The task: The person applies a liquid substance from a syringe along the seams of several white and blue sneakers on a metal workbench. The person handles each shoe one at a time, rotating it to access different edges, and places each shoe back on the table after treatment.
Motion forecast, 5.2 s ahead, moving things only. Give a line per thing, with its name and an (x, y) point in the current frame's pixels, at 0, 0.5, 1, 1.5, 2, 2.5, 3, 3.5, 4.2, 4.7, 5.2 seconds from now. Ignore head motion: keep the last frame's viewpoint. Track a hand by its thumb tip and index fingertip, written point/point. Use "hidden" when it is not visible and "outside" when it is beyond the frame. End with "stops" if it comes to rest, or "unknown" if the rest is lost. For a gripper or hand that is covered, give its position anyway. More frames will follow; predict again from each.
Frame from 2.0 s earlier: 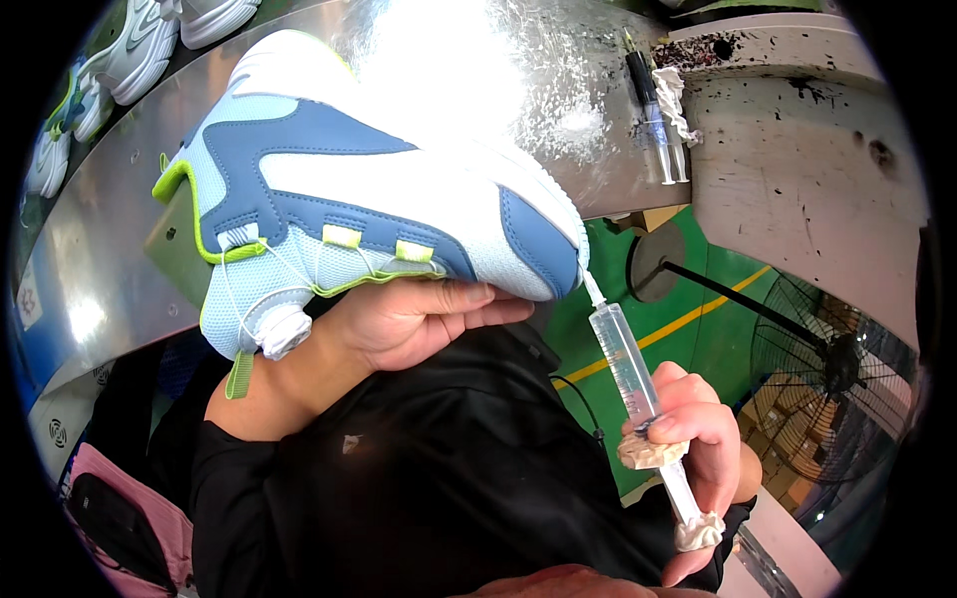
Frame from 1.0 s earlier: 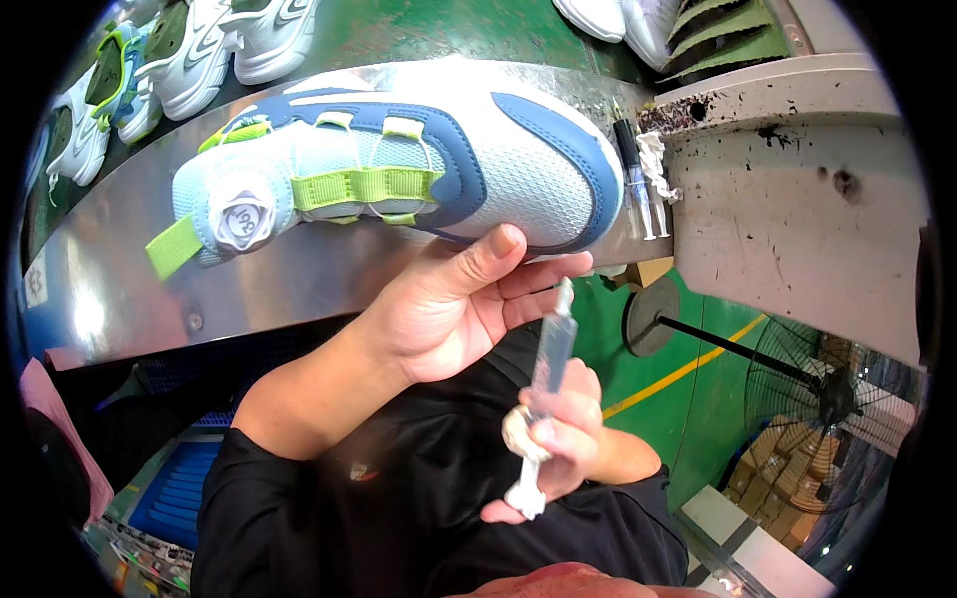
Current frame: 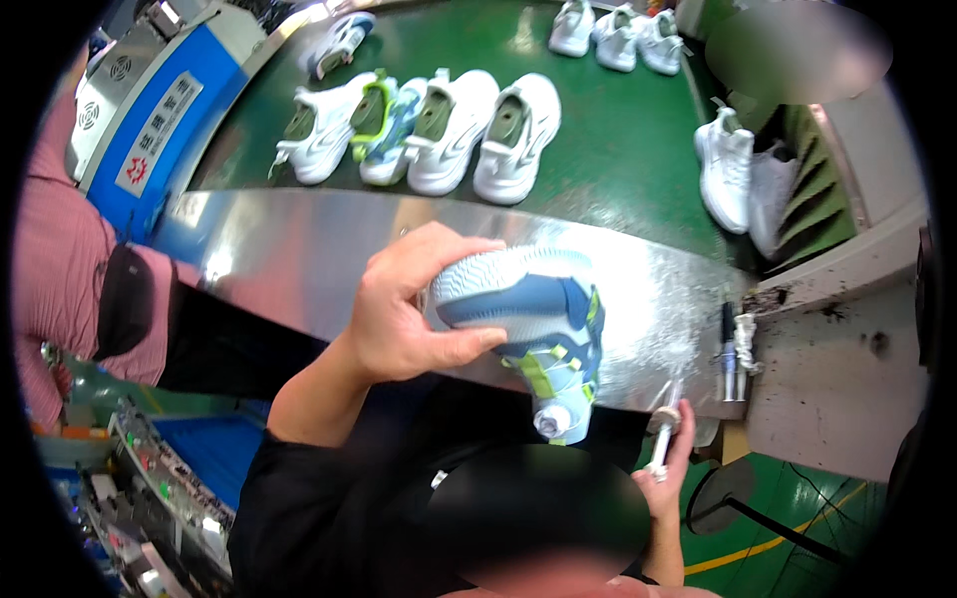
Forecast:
blue sneaker with lime trim: (538, 326) (567, 343) (551, 330) (512, 278) (484, 313) (593, 223) (699, 177) stops
clear syringe with taped plunger: (667, 414) (664, 424) (658, 423) (659, 403) (669, 353) (675, 345) (674, 347) (670, 379) (665, 408) (676, 426) (686, 338)
white sneaker with velcro strap: (517, 138) (517, 138) (517, 138) (517, 138) (517, 138) (517, 138) (517, 138) (530, 138) (528, 265) (553, 265) (505, 288)
left hand: (497, 330)/(492, 247) (541, 339)/(551, 250) (516, 321)/(517, 233) (441, 240)/(434, 182) (369, 319)/(366, 274) (537, 271)/(547, 247) (671, 222)/(654, 225) (539, 165)/(511, 114) (469, 321)/(459, 235) (547, 162)/(539, 156) (465, 246)/(483, 162)
right hand: (635, 476)/(689, 403) (623, 480)/(682, 409) (613, 481)/(676, 409) (609, 467)/(675, 393) (612, 407)/(682, 338) (617, 394)/(685, 334) (605, 405)/(680, 341) (610, 445)/(676, 369) (618, 486)/(672, 400) (671, 506)/(690, 413) (836, 465)/(710, 300)

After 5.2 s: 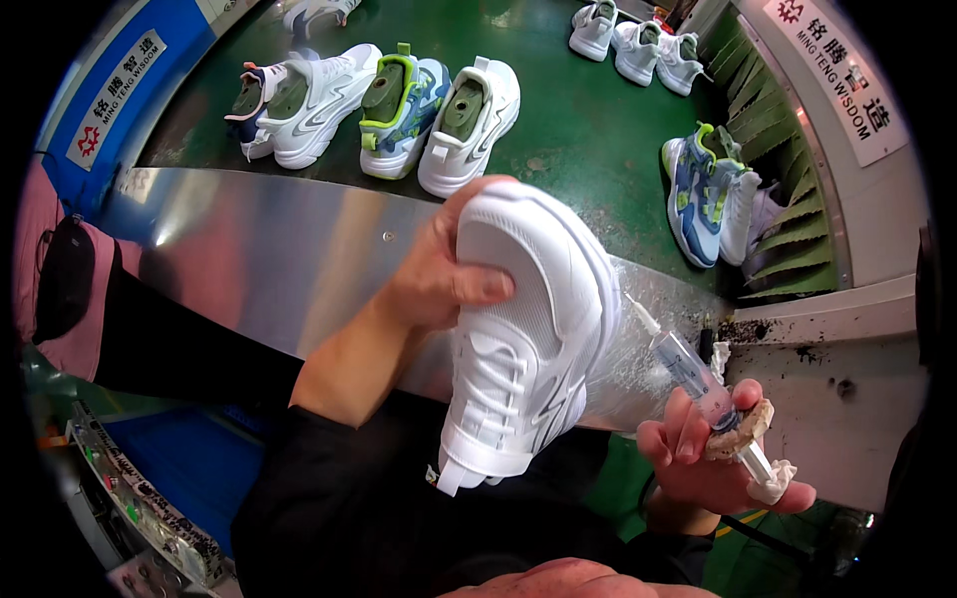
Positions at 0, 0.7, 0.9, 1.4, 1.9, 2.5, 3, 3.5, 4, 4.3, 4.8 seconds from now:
clear syringe with taped plunger: (713, 404) (651, 415) (642, 437) (689, 451) (704, 401) (686, 387) (665, 392) (635, 397) (625, 415) (614, 447) (607, 469)
white sneaker with velcro strap: (526, 329) (499, 316) (486, 313) (505, 320) (523, 343) (514, 346) (519, 316) (515, 315) (510, 318) (500, 333) (488, 344)
left hand: (505, 295)/(522, 187) (422, 242)/(444, 203) (416, 183)/(443, 187) (432, 216)/(463, 188) (511, 336)/(543, 223) (509, 347)/(540, 229) (486, 261)/(512, 198) (465, 209)/(505, 200) (463, 195)/(504, 189) (462, 185)/(509, 185) (461, 179)/(506, 181)
right hand: (813, 505)/(747, 383) (618, 491)/(658, 396) (600, 496)/(644, 425) (741, 548)/(701, 437) (822, 536)/(750, 400) (815, 529)/(726, 371) (767, 512)/(693, 382) (736, 495)/(660, 387) (706, 517)/(649, 405) (704, 529)/(636, 440) (679, 543)/(631, 465)

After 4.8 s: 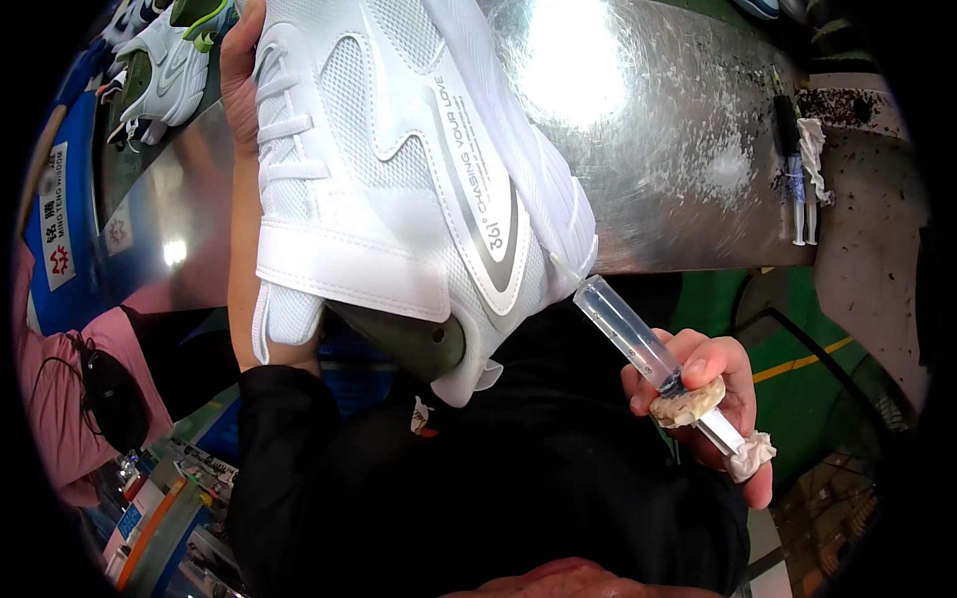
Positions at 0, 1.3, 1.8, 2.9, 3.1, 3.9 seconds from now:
clear syringe with taped plunger: (658, 369) (586, 313) (570, 331) (573, 433) (613, 474) (726, 488)
white sneaker with velcro strap: (419, 187) (379, 226) (399, 233) (374, 260) (403, 261) (541, 242)
left hand: (241, 18)/outside (285, 358)/(305, 299) (372, 403)/(408, 317) (402, 407)/(471, 313) (441, 392)/(489, 331) (603, 334)/(648, 280)
right hand: (760, 514)/(697, 371) (640, 486)/(597, 311) (631, 518)/(587, 340) (661, 591)/(582, 446) outside/(614, 496) outside/(726, 536)

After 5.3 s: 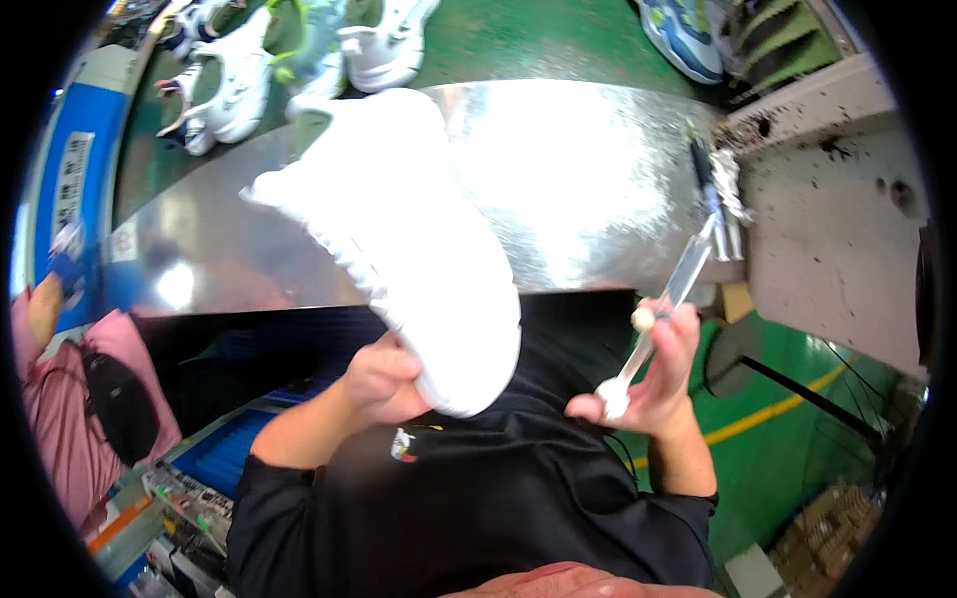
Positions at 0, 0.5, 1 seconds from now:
clear syringe with taped plunger: (664, 306) (645, 214) (648, 211)
white sneaker with velcro strap: (404, 239) (551, 1) outside
left hand: (405, 355)/(461, 308) (526, 58)/(546, 64) (398, 76)/(346, 36)
right hand: (572, 407)/(647, 327) (580, 275)/(653, 199) (578, 294)/(652, 203)

